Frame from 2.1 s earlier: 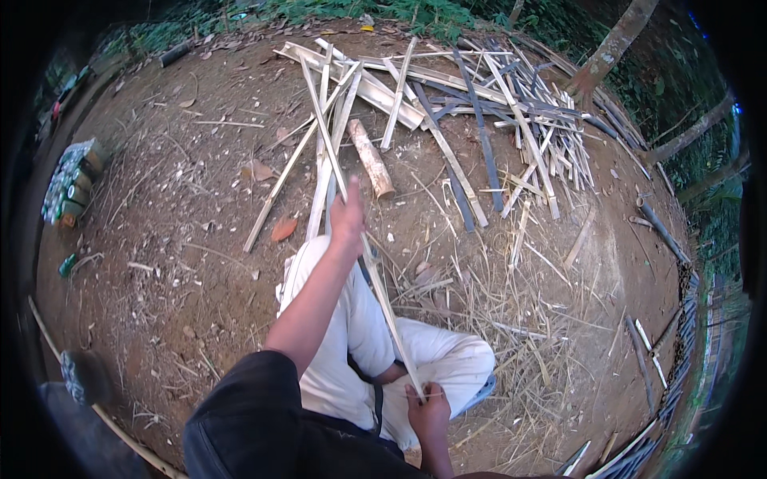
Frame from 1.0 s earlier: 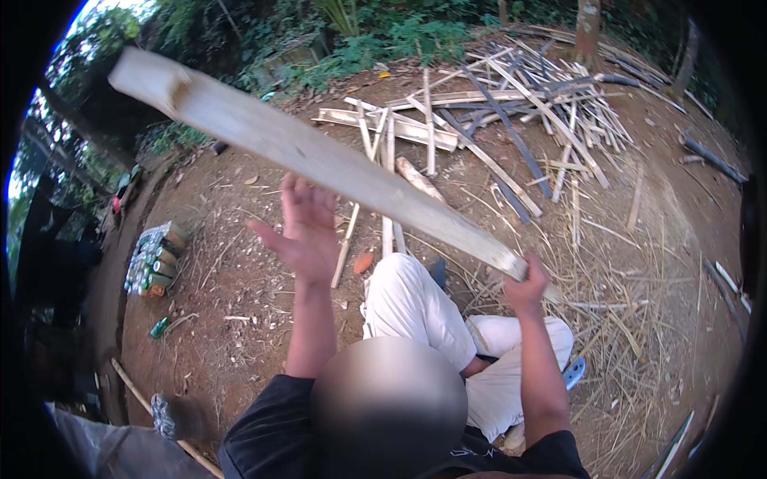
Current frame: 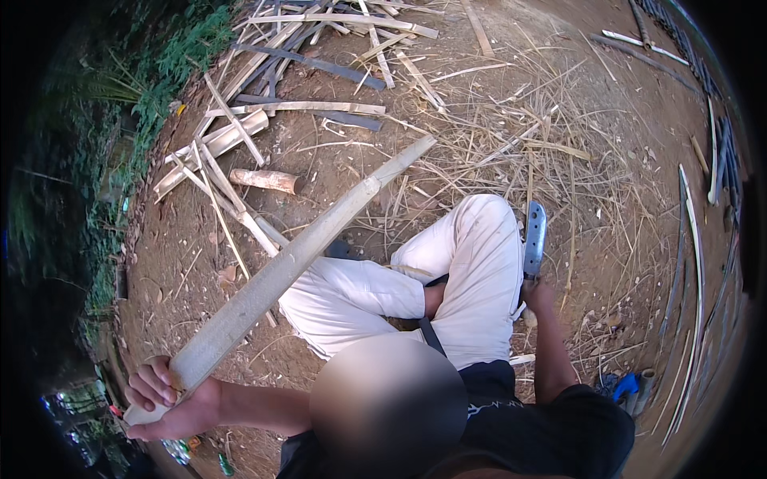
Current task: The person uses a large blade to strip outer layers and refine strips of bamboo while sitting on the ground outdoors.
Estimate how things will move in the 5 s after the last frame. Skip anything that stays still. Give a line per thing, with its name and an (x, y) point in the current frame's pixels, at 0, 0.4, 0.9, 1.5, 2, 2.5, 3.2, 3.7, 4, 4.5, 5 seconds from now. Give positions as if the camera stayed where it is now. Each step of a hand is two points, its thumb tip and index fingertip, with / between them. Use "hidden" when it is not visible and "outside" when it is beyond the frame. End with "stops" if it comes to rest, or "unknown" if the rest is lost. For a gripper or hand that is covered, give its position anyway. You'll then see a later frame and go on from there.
long pale bamboo strip: (314, 242) (306, 237) (312, 232) (308, 240) (304, 244) (299, 252) (307, 275) (325, 278) (316, 277) (307, 269) (307, 282)
machete with wooden handle: (532, 257) (533, 257) (539, 243) (454, 272) (449, 268) (452, 268) (362, 270) (390, 248) (389, 250) (417, 191) (413, 204)
left hand: (128, 431)/(153, 409) (122, 451)/(142, 427) (123, 410)/(151, 386) (130, 413)/(156, 388) (131, 411)/(159, 387) (138, 415)/(166, 390) (164, 440)/(194, 417) (189, 458)/(222, 434) (184, 436)/(210, 411) (179, 415)/(205, 393) (185, 415)/(218, 403)
right hand: (527, 283)/(541, 274) (520, 287)/(538, 278) (528, 280)/(529, 270) (461, 328)/(453, 323) (471, 292)/(495, 298) (459, 297)/(470, 281) (419, 290)/(415, 265) (441, 246)/(448, 237) (448, 234)/(450, 225) (457, 212)/(460, 203) (465, 204)/(463, 197)

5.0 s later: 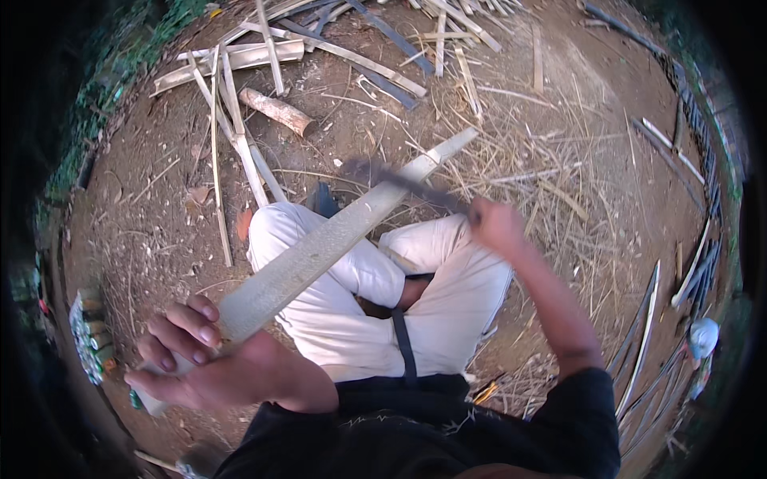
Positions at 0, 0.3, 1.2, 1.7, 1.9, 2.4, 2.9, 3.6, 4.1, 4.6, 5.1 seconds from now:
long pale bamboo strip: (330, 239) (333, 224) (465, 279) (453, 254) (442, 256) (425, 247) (415, 228) (411, 201) (404, 201) (364, 224) (362, 220)
machete with wooden handle: (431, 195) (444, 197) (430, 249) (466, 209) (443, 230) (485, 187) (465, 197) (502, 171) (508, 176) (412, 230) (431, 224)
left hand: (127, 370)/(174, 365) (121, 370)/(162, 354) (306, 473)/(352, 427) (262, 409)/(316, 392) (232, 435)/(295, 417) (172, 424)/(222, 421) (145, 411)/(206, 416) (84, 352)/(151, 378) (102, 326)/(139, 330) (119, 337)/(156, 336) (124, 328)/(156, 318)
right hand: (480, 216)/(480, 208) (480, 230)/(485, 220) (474, 300)/(486, 291) (490, 260)/(500, 255) (488, 262)/(495, 256) (503, 228)/(505, 223) (494, 227)/(496, 222) (512, 199)/(515, 198) (514, 200)/(517, 200) (455, 262)/(463, 255) (476, 251)/(481, 246)

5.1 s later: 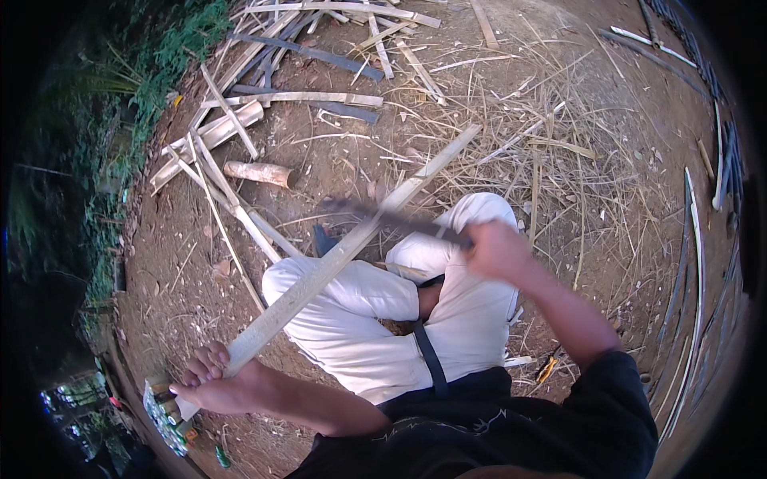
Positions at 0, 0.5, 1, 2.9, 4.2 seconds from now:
long pale bamboo strip: (342, 254) (343, 224) (347, 214) (159, 131) (418, 249)
machete with wooden handle: (425, 228) (487, 154) (467, 165) (491, 265) (527, 218)
left hand: (173, 392)/(193, 379) (157, 353)/(178, 335) (151, 353)/(168, 337) unknown
right hand: (475, 240)/(479, 233) (507, 181)/(512, 178) (502, 176)/(505, 172) (355, 226)/(360, 208) (538, 251)/(545, 243)

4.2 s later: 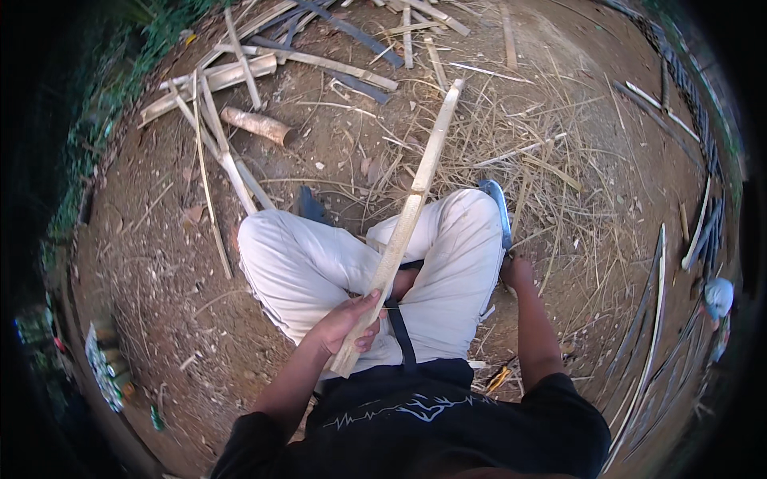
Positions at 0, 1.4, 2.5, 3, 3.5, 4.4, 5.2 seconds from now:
long pale bamboo strip: (405, 228) (387, 264) (387, 281) (387, 270) (385, 280) (392, 267) (391, 254)
machete with wooden handle: (502, 228) (417, 257) (421, 293) (426, 247) (418, 276) (434, 238) (401, 294)
left hand: (376, 289)/(383, 315) (351, 329)/(362, 350) (356, 359)/(365, 381) (359, 347)/(371, 356) (362, 350)/(375, 355) (368, 342)/(381, 354) (358, 349)/(365, 357)
right hand: (508, 261)/(515, 255) (460, 256)/(432, 237) (465, 296)/(433, 271) (462, 280)/(438, 250) (461, 278)/(436, 250) (463, 263)/(476, 249) (450, 269)/(451, 259)

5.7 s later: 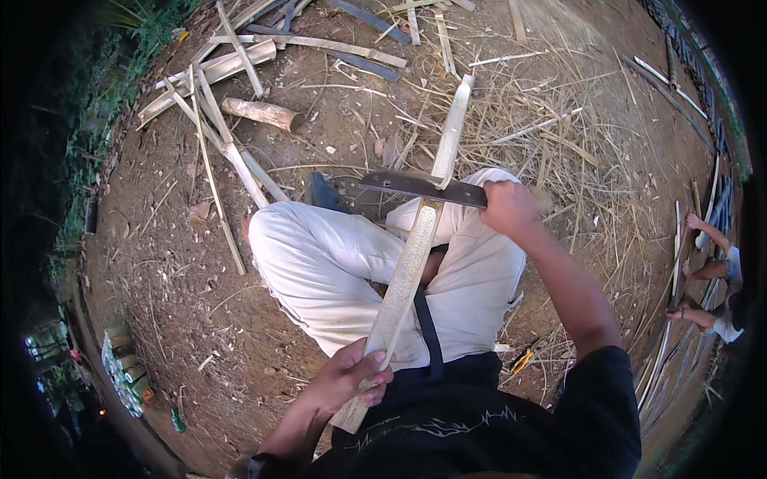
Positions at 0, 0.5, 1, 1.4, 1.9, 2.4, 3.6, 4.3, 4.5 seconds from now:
long pale bamboo strip: (416, 251) (403, 248) (402, 241) (399, 242) (407, 221) (433, 244) (470, 234) (399, 109) (388, 71)
machete with wooden handle: (453, 192) (460, 179) (464, 163) (462, 170) (465, 164) (478, 184) (547, 160) (581, 216) (586, 243)
left hand: (380, 353)/(389, 359) (359, 368)/(367, 373) (341, 379)/(350, 386) (332, 351)/(309, 357) (411, 213)/(414, 240) (416, 272)/(417, 302) (399, 341)/(396, 360) (377, 150)/(361, 153) (371, 107)/(354, 113)
right hand: (482, 213)/(487, 207) (491, 197)/(493, 192) (492, 179)/(493, 178) (487, 181)/(487, 180) (490, 181)/(492, 179) (503, 204)/(507, 197) (551, 180)/(559, 181) (571, 217)/(572, 228) (588, 232)/(587, 244)

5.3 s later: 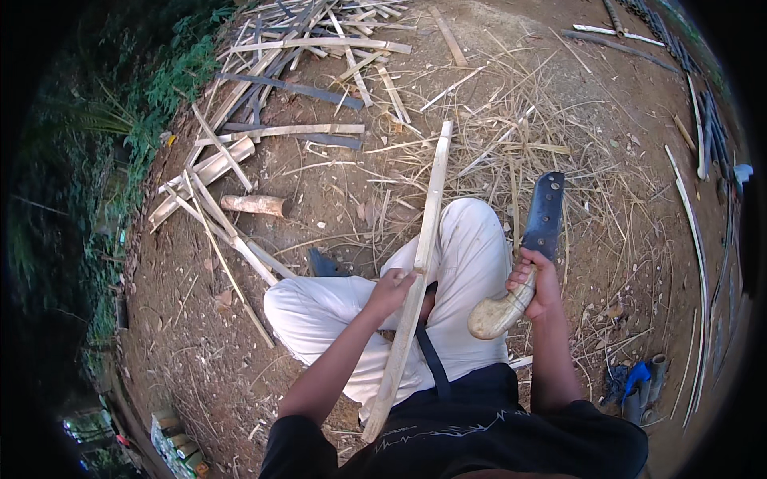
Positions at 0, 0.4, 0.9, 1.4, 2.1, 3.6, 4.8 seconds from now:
long pale bamboo strip: (419, 273) (417, 281) (409, 285) (407, 294) (409, 303) (392, 299) (406, 249)
machete with wooden handle: (537, 242) (506, 248) (405, 339) (439, 258) (421, 300) (434, 207) (446, 160)
left hand: (414, 274)/(404, 276) (412, 351)/(392, 349) (401, 344)/(400, 354) (408, 339)/(408, 352) (408, 349)/(417, 358) (387, 376)/(395, 381) (363, 374)/(367, 391)
right hand: (527, 248)/(532, 261) (489, 272)/(495, 281) (448, 341)/(451, 327) (474, 275)/(476, 266) (467, 286)/(467, 279) (464, 218)/(466, 215) (474, 176)/(474, 172)

